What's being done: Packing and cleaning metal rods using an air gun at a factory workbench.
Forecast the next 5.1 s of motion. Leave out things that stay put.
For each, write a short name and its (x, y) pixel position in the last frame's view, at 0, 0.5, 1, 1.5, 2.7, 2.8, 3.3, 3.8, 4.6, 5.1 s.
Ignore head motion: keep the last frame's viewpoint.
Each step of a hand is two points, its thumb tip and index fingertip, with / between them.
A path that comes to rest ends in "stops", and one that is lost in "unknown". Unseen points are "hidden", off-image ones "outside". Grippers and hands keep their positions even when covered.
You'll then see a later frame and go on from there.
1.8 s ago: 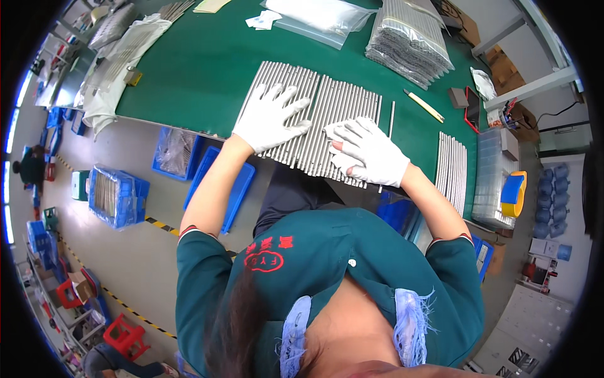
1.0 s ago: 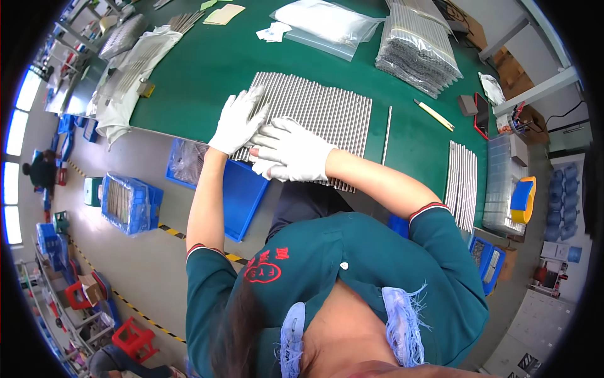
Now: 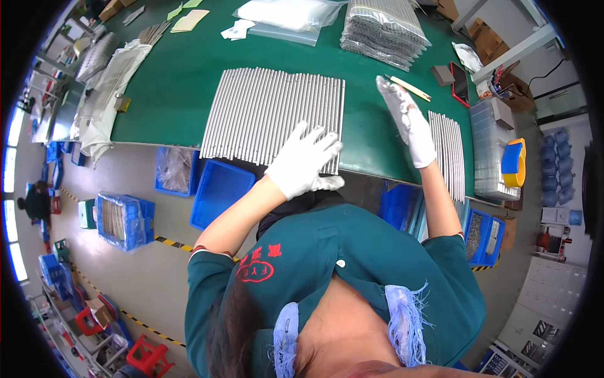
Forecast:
white wiping cloth: (392, 99) (305, 115) (273, 152) (316, 86) (304, 61) (312, 46) (357, 66) stops
large bunch of metal rods: (274, 115) (270, 118) (274, 114) (282, 120) (303, 123) (304, 124) (306, 121) stops
small bunch of metal rods: (448, 154) (448, 154) (448, 154) (448, 154) (448, 154) (448, 154) (438, 155) (424, 152) (393, 135) (390, 137)
left hand: (341, 182)/(339, 143) (335, 200)/(340, 174) (233, 169)/(233, 152) (296, 153)/(286, 124) (268, 123)/(254, 98) (268, 123)/(254, 98) (266, 121)/(252, 96) (276, 118)/(270, 92) (340, 181)/(336, 137) (319, 183)/(321, 137)
right hand: (405, 104)/(397, 84) (312, 132)/(298, 108) (289, 176)/(272, 153) (311, 113)/(309, 87) (304, 62)/(302, 56) (313, 47)/(312, 37) (427, 131)/(439, 108) (355, 132)/(374, 102) (356, 189)/(365, 145) (384, 218)/(395, 167)

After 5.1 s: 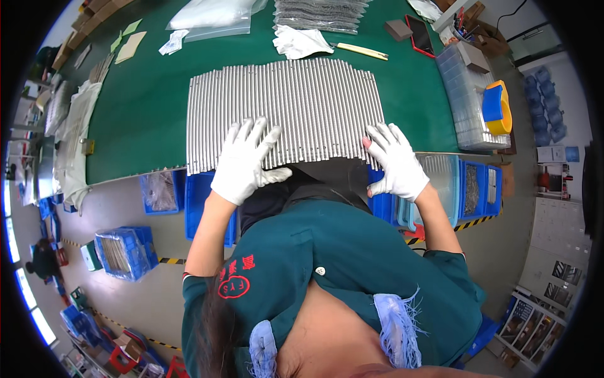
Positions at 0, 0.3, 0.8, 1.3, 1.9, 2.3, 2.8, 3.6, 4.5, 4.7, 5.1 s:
small bunch of metal rods: (351, 109) (350, 107) (350, 106) (364, 106) (359, 108) stops
left hand: (287, 173)/(277, 126) (284, 172)/(275, 123) (293, 167)/(279, 120) (296, 163)/(283, 120) (281, 168)/(274, 139) (281, 167)/(274, 137) (282, 166)/(274, 137) stops
right hand: (365, 194)/(366, 138) (359, 170)/(358, 120) (340, 168)/(341, 119) (312, 169)/(318, 114) (385, 155)/(383, 122) (381, 157)/(376, 122) (377, 153)/(369, 120) (361, 152)/(357, 120) (345, 153)/(338, 124) (338, 157)/(335, 123) (327, 160)/(321, 126)

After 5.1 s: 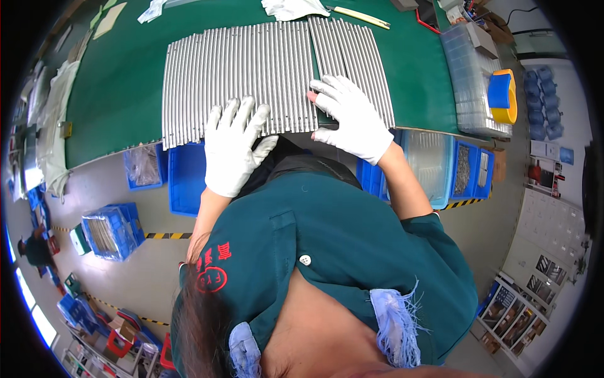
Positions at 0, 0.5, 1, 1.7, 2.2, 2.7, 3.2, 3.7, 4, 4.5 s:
large bunch of metal rods: (236, 80) (233, 80) (232, 80) (229, 78) (231, 80) (230, 81) (230, 79) (231, 74) (231, 72) (226, 71)
left hand: (271, 136)/(264, 104) (273, 137)/(266, 105) (276, 135)/(269, 105) (272, 139)/(269, 109) (182, 117)/(159, 96) (129, 76)/(155, 60) (131, 74)/(161, 57) (135, 72)/(167, 56) (137, 71)/(169, 54) unknown
right hand: (318, 131)/(313, 93) (312, 128)/(303, 94) (294, 132)/(284, 95) (276, 132)/(263, 97) (269, 132)/(255, 94) (264, 131)/(245, 101) (254, 130)/(229, 100) (237, 127)/(212, 98) (230, 128)/(208, 98) (221, 128)/(199, 100)

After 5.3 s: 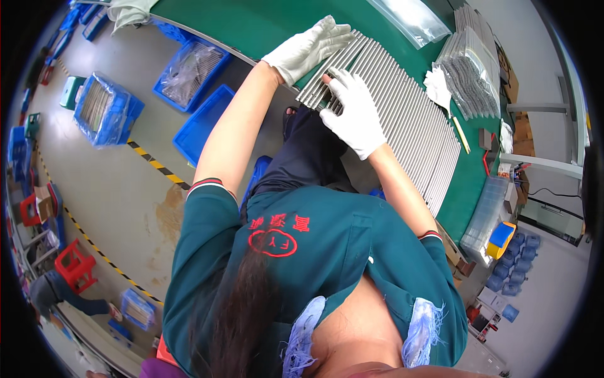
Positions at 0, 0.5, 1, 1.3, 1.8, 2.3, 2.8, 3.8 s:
single metal rod: hidden hidden (329, 59) (312, 40) (233, 3) (237, 5) stops
clear zip bag: (404, 23) (404, 23) (404, 23) (404, 23) (404, 23) (393, 14) (383, 38) (412, 121)
left hand: (326, 16)/(346, 27) (329, 17)/(347, 28) (327, 68)/(340, 53) (297, 51)/(312, 45) (224, 11)/(239, 6) (321, 48)/(323, 40) (344, 69)/(357, 38) (385, 177)/(391, 152)
right hand: (321, 113)/(329, 77) (309, 102)/(327, 63) (307, 99)/(326, 66) (304, 100)/(325, 68) (414, 157)/(429, 135) (404, 32)/(400, 34) (412, 88)/(405, 88) (378, 154)/(379, 150)

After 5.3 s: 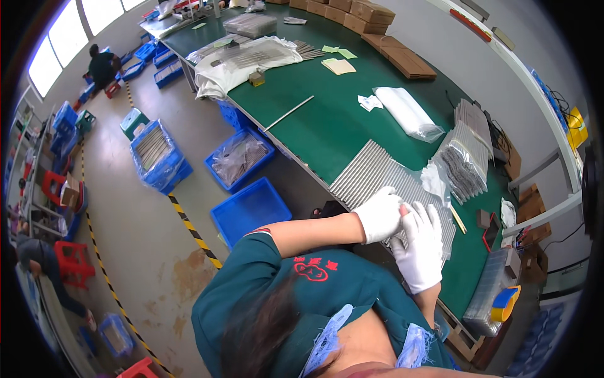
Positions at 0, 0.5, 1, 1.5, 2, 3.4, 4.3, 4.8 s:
large bunch of metal rods: (373, 182) (373, 182) (373, 182) (373, 185) (364, 193) (379, 214) (400, 179) (404, 179)
clear zip bag: (415, 203) (394, 189) (319, 111) stops
left hand: (398, 225)/(398, 221) (379, 163)/(391, 147) (307, 142)/(300, 122) (370, 182)/(375, 166) (388, 161)/(388, 154) (380, 240)/(392, 239) (422, 194)/(430, 165) (405, 199)/(412, 170)
right hand: (397, 240)/(403, 206) (421, 229)/(425, 208) (403, 247)/(411, 229) (373, 226)/(379, 205) (387, 167)/(396, 162) (373, 234)/(387, 208) (366, 202)/(368, 191) (393, 175)/(411, 150)

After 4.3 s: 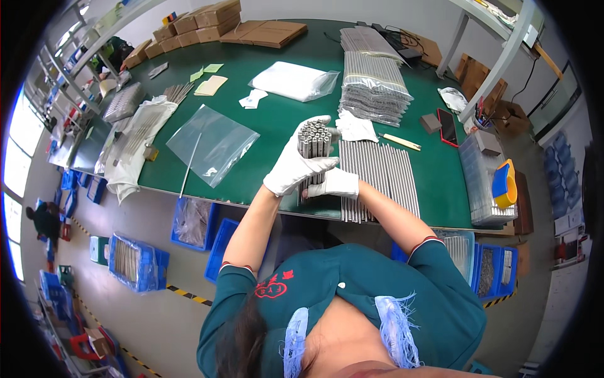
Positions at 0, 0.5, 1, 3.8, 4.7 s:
large bunch of metal rods: (313, 156) (318, 164) (305, 164) (329, 247) (327, 247)
bagged pack of metal rods: (374, 76) (374, 76) (374, 76) (389, 65) (465, 184)
left hand: (338, 158)/(330, 123) (333, 167)/(320, 137) (319, 159)/(306, 136) (334, 250)/(335, 247) (326, 251)/(327, 246)
right hand: (301, 194)/(299, 182) (295, 165)/(299, 126) (279, 152)/(289, 117) (409, 61)/(407, 65) (421, 203)/(396, 178)

